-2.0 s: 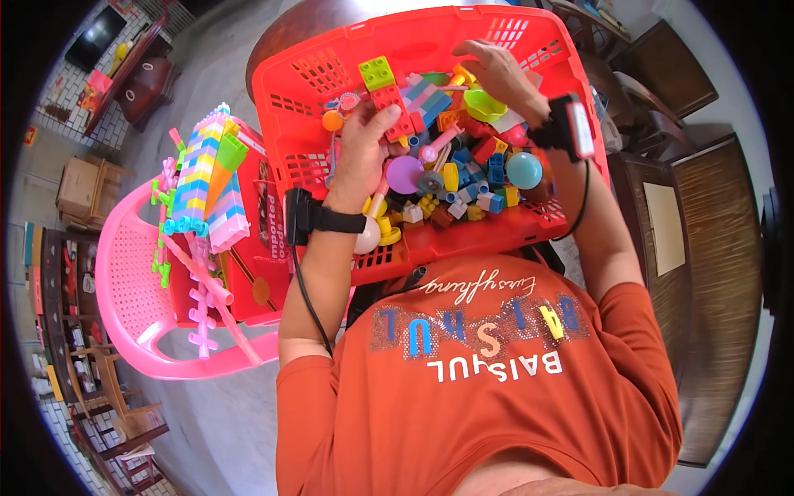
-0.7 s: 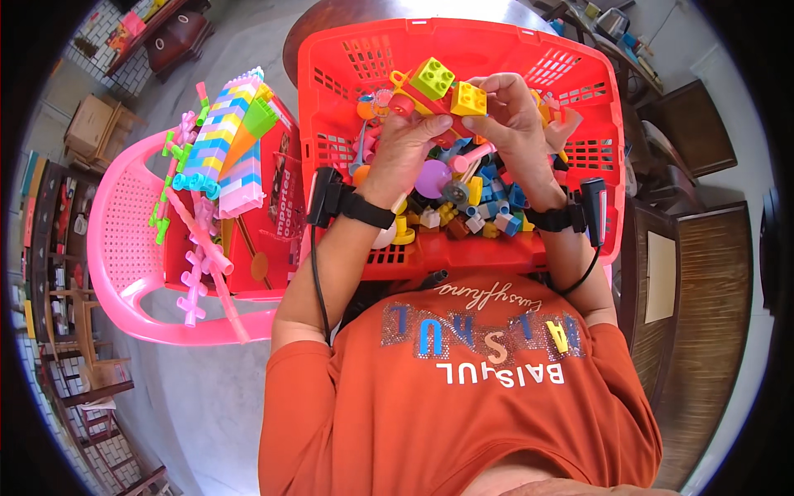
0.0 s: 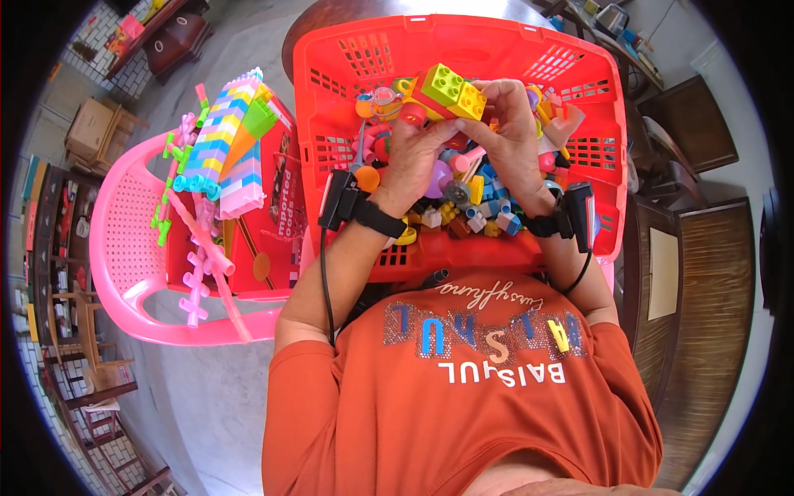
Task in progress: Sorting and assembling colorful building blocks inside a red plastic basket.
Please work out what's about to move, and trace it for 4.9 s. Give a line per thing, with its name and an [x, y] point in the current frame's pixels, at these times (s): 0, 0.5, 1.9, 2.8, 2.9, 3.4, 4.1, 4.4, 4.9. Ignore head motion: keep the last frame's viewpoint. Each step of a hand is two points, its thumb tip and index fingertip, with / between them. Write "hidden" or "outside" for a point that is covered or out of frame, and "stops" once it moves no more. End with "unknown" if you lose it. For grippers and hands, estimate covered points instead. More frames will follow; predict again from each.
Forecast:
red and yellow block car with green brick: [431, 99] [430, 102] [451, 109] [448, 120] [445, 121] [396, 104] [403, 104] [413, 103] [399, 95]
yellow square brick: [468, 103] [460, 114] [462, 141] [446, 126] [444, 126] [386, 92] [393, 92] [403, 89] [396, 73]
left hand: [458, 121]/[453, 95] [449, 116]/[439, 87] [461, 155]/[412, 70] [447, 125]/[436, 95] [441, 120]/[436, 96] [363, 81]/[387, 66] [355, 80]/[403, 72] [376, 87]/[408, 75] [370, 81]/[388, 72]
right hand: [458, 119]/[483, 96] [454, 132]/[477, 109] [459, 162]/[470, 98] [454, 133]/[446, 125] [452, 130]/[443, 126] [505, 135]/[503, 130] [537, 110]/[539, 95] [537, 114]/[533, 109] [530, 113]/[527, 100]

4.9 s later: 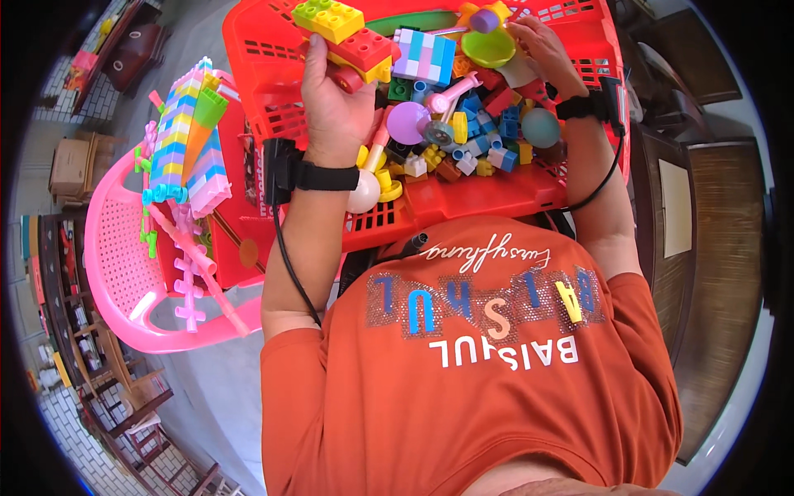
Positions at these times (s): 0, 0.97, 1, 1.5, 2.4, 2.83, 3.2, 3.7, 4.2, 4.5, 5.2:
red and yellow block car with green brick: [347, 43] [343, 42] [344, 42] [342, 40] [342, 38] [338, 44] [338, 42] [344, 46] [348, 58] [349, 60] [338, 67]
lime green toy bowl: [489, 46] [511, 33] [513, 32] [530, 39] [540, 49] stops
purple ball toy: [408, 123] [408, 123] [408, 123] [408, 123] [408, 123] [408, 123] [408, 123] [408, 123] [414, 129] [418, 123] [429, 110]
pink and blue striped block stack: [424, 56] [424, 56] [424, 56] [424, 56] [424, 56] [424, 56] [424, 56] [424, 56] [424, 56] [401, 55] [395, 52]
right hand: [511, 41]/[505, 27] [495, 70]/[487, 58] [492, 67]/[485, 55] [476, 60]/[470, 41] [512, 90]/[509, 78] [490, 38]/[483, 43] [488, 48]/[488, 43] [474, 82]/[469, 73] [448, 130]/[416, 114] [423, 115]/[400, 103] [440, 162]/[437, 159]

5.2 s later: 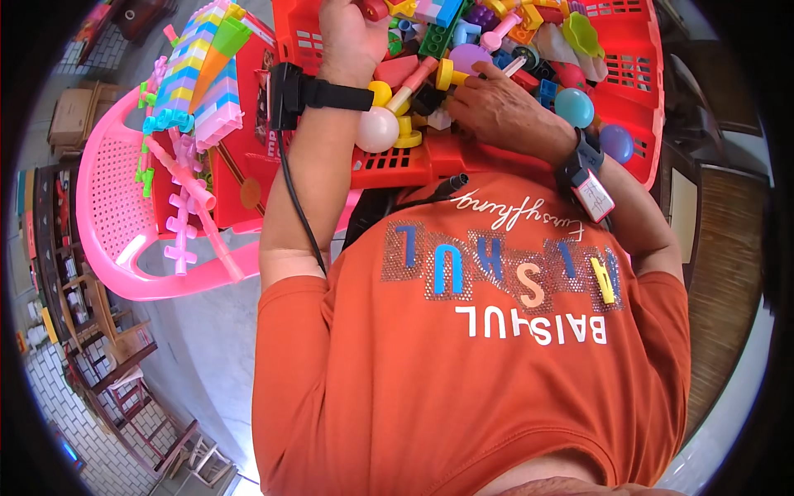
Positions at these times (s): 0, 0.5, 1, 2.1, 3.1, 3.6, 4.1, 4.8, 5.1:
red and yellow block car with green brick: [376, 7] outside outside outside outside outside outside outside outside
yellow square brick: hidden hidden outside outside outside outside outside outside [434, 7]
brown square brick: hidden [479, 60] [504, 18] [437, 9] hidden hidden [415, 23] [405, 23] [447, 29]
red rectangular brick: hidden hidden hidden hidden hidden hidden hidden [545, 9] outside
left hand: outside outside outside outside [466, 10]/outside [452, 13]/outside outside outside outside
right hand: [467, 119]/[465, 115] [490, 48]/[466, 50] [517, 0]/[486, 9] outside outside [459, 1]/outside [428, 29]/outside [547, 15]/outside outside

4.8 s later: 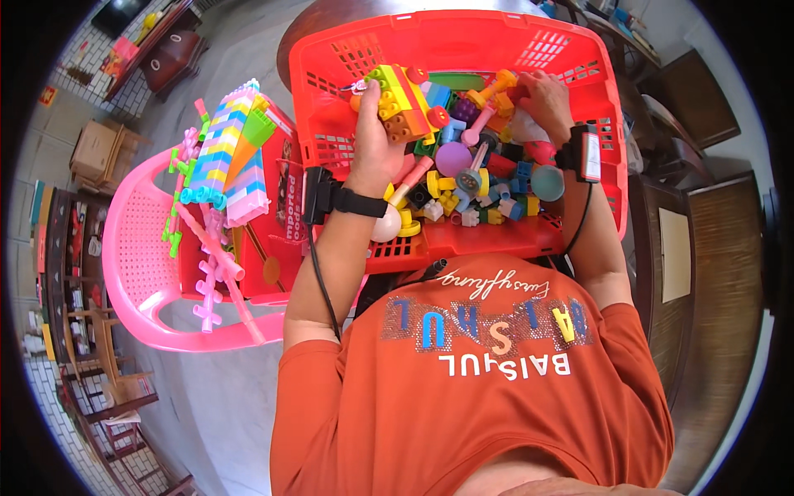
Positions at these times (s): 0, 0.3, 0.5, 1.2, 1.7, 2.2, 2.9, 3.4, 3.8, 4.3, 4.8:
red and yellow block car with green brick: [408, 102] [415, 105] [423, 112] [433, 124] [436, 124] [452, 129] [450, 130] [448, 137] [442, 128] [443, 115] [442, 119]
yellow square brick: [393, 104] [424, 110] [433, 118] [445, 125] [455, 123] [477, 127] [474, 130] [470, 125] stops
brown square brick: [402, 126] [436, 130] [444, 139] [452, 145] [460, 144] [479, 147] [475, 150] [472, 150] [470, 150] [469, 140] [469, 144]
red rectangular brick: [520, 91] [518, 73] [469, 90] [453, 103] [460, 100] [467, 99] [466, 100] [455, 112] [462, 110] [477, 87] [474, 93]
left hand: [371, 79]/[401, 73] [404, 91]/[413, 80] [423, 100]/[424, 86] [421, 96]/[423, 98] [435, 98]/[420, 83] [452, 107]/[448, 94] [446, 107]/[449, 95] [445, 119]/[450, 103] [438, 113]/[442, 99] [431, 112]/[441, 95] [433, 103]/[437, 91]
right hand: [522, 96]/[518, 79] [515, 71]/[508, 59] [480, 83]/[467, 74] [460, 100]/[450, 81] [466, 95]/[455, 77] [467, 100]/[458, 78] [462, 96]/[462, 78] [445, 130]/[443, 102] [456, 128]/[460, 84] [481, 104]/[475, 65] [477, 118]/[470, 73]

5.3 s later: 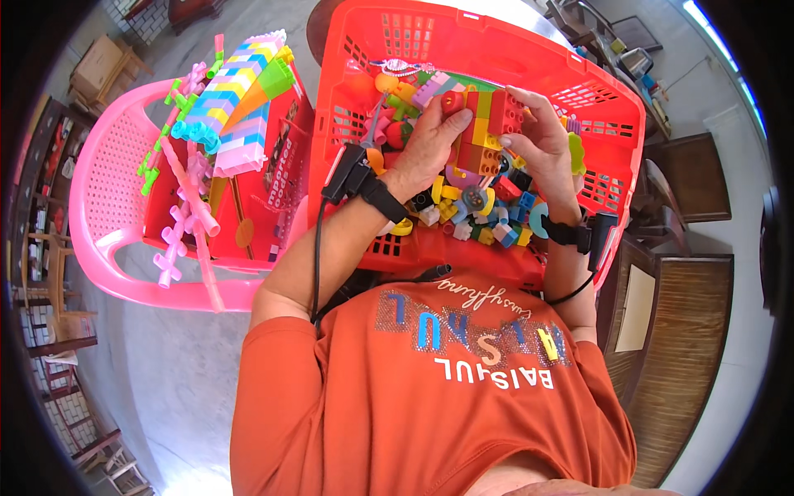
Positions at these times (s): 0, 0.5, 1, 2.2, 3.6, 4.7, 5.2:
red and yellow block car with green brick: [465, 128] [471, 129] [477, 116] [445, 99] [422, 90] [416, 99] [419, 99]
yellow square brick: [486, 138] [484, 149] hidden [423, 97] [412, 57] hidden hidden
brown square brick: [483, 160] [479, 170] hidden [429, 120] [421, 78] [425, 91] hidden
red rectangular brick: [505, 113] [510, 134] [494, 143] [413, 65] hidden hidden hidden
purple ball toy: [460, 175] [460, 175] [460, 175] [460, 175] [507, 200] [522, 201] [522, 201]
left hand: [467, 110]/[470, 100] [474, 119]/[468, 102] [492, 172]/[458, 79] [403, 69]/[425, 57] [397, 69]/[400, 55] [413, 86]/[417, 63] [415, 89]/[419, 62]
right hand: [503, 134]/[507, 91] [520, 130]/[491, 95] [489, 159]/[498, 85] [526, 114]/[530, 86] [484, 183]/[480, 144] [515, 137]/[515, 107] [465, 176]/[453, 148]

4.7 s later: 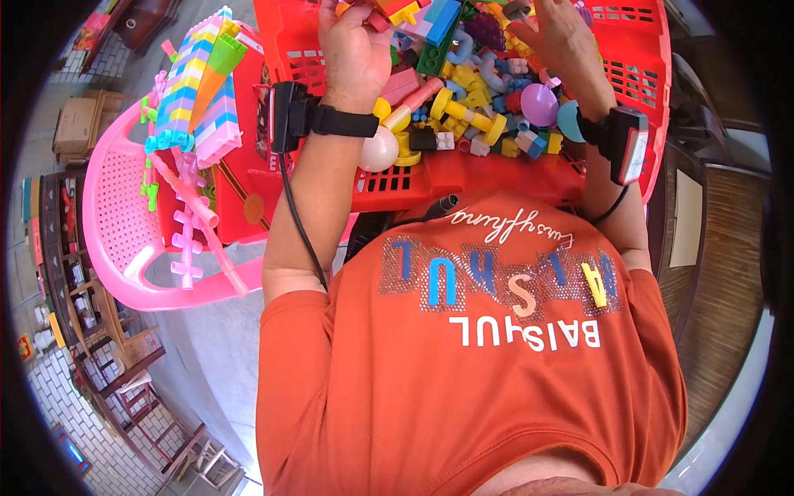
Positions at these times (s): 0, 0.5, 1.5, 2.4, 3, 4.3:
red and yellow block car with green brick: [382, 15] [385, 14] [386, 16] [392, 10] [389, 10] outside
brown square brick: [390, 4] hidden hidden outside outside outside
left hand: [373, 3]/outside [375, 5]/outside [375, 3]/outside [369, 9]/outside [373, 2]/outside outside
right hand: [517, 31]/outside [472, 84]/[449, 57] [439, 141]/[425, 117] [439, 80]/[428, 66] [436, 88]/[431, 81] [435, 105]/[416, 103]

